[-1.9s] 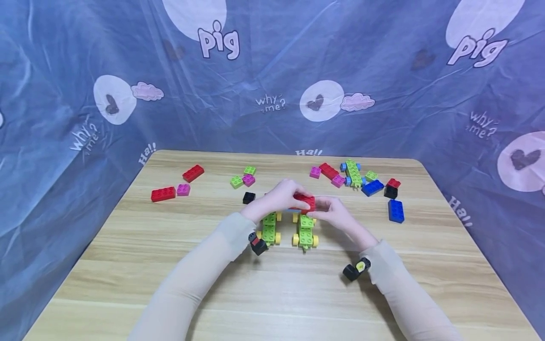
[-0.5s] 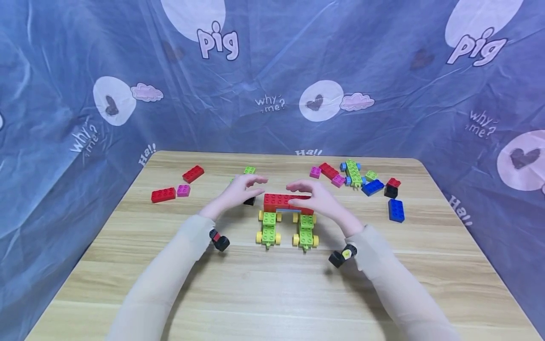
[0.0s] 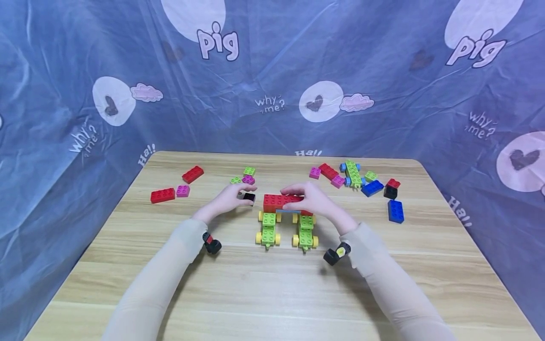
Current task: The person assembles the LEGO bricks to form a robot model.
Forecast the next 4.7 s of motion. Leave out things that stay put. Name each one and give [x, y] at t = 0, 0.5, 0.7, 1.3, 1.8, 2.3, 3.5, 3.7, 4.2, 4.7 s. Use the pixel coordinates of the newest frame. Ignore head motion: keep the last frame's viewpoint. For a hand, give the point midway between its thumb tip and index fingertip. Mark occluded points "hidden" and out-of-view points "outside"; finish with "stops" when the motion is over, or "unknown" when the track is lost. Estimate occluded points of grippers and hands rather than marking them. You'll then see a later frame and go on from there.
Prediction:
black square brick: [249, 198] [249, 199] [248, 198] [253, 189] [258, 189] [260, 194] [264, 195] stops
left hand: [259, 196] [257, 198] [257, 199] [260, 190] [266, 190] [269, 195] stops

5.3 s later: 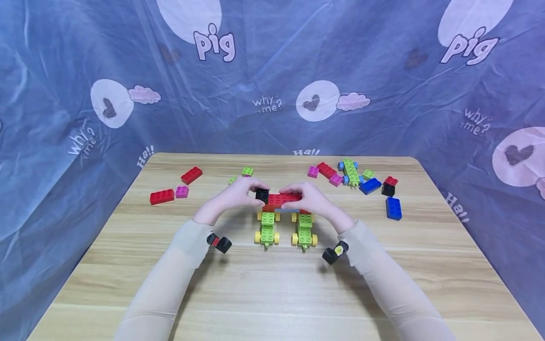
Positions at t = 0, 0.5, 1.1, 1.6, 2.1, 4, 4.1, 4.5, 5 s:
black square brick: [388, 189] [388, 189] [388, 189] [388, 189] [388, 189] [385, 189] [385, 189] [385, 188] [375, 176]
left hand: [271, 196] [277, 193] [295, 192] [306, 195] [308, 202] stops
right hand: [286, 200] [292, 193] [325, 186] [365, 183] [394, 181] [392, 190] [392, 190] [393, 187] [382, 175]

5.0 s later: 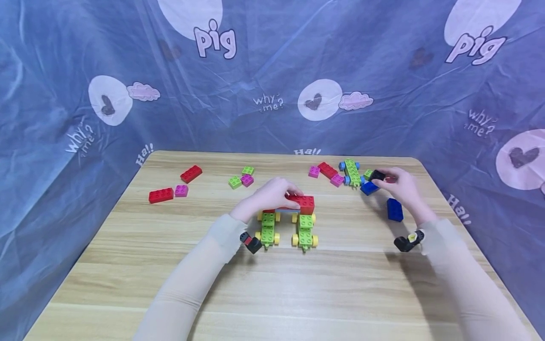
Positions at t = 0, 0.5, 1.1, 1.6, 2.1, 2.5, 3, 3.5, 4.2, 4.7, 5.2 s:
black square brick: [377, 177] [350, 173] [323, 185] [317, 193] [316, 196] stops
right hand: [384, 175] [355, 172] [327, 184] [320, 194] [319, 196] stops

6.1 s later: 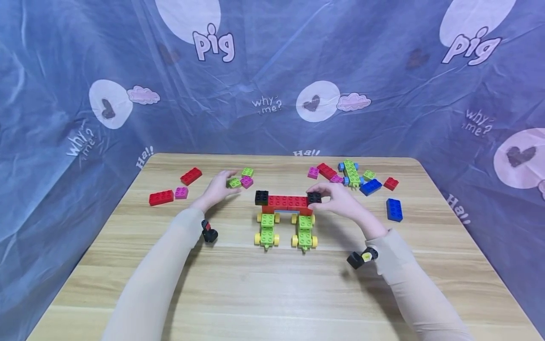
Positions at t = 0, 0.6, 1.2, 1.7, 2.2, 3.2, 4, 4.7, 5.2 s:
lime green square brick: [234, 183] [234, 183] [233, 182] [241, 174] [260, 171] [280, 189] [281, 195] stops
left hand: [242, 180] [240, 182] [237, 182] [243, 175] [265, 172] [285, 191] [287, 196] stops
right hand: [314, 200] [314, 201] [314, 200] [312, 197] [301, 189] [290, 190] [291, 196] stops

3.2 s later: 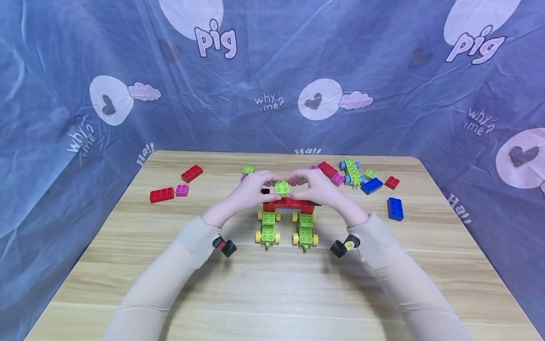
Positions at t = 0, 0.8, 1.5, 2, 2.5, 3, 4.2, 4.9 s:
left hand: [287, 189] [288, 194] [286, 194] [285, 194] [285, 195] [285, 197] [275, 177] [261, 163]

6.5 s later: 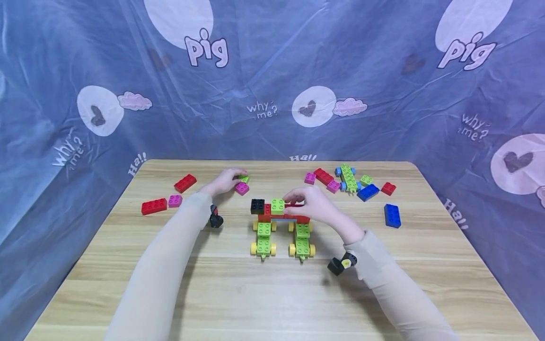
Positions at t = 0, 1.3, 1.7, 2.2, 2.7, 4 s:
lime green square brick: [244, 178] [240, 174] [247, 167] [268, 168] [284, 183] [293, 200]
left hand: [248, 178] [244, 174] [251, 166] [273, 167] [288, 181] [296, 200]
right hand: [288, 206] [288, 206] [289, 198] [295, 187] [299, 185] [299, 201]

